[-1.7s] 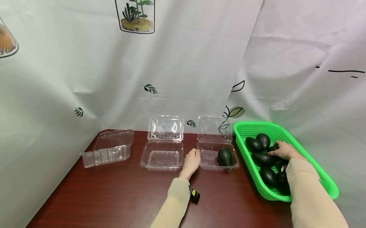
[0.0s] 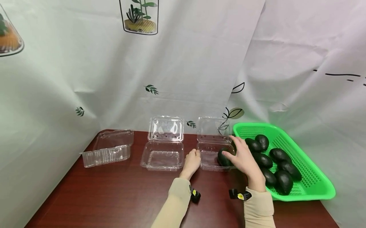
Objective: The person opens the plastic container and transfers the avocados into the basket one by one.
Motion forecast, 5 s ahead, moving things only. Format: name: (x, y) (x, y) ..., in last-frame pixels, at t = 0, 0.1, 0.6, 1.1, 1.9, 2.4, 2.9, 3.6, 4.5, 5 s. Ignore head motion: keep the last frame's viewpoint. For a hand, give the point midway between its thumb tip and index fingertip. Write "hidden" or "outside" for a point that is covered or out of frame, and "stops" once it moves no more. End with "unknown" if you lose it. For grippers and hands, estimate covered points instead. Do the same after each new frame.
dark green avocado: (225, 158) (225, 158) (224, 154) (224, 154) (217, 156) (217, 156) (221, 146) (251, 135) (268, 149) (265, 153)
right hand: (225, 144) (223, 146) (218, 152) (220, 153) (213, 157) (213, 157) (216, 145) (247, 134) (264, 150) (263, 155)

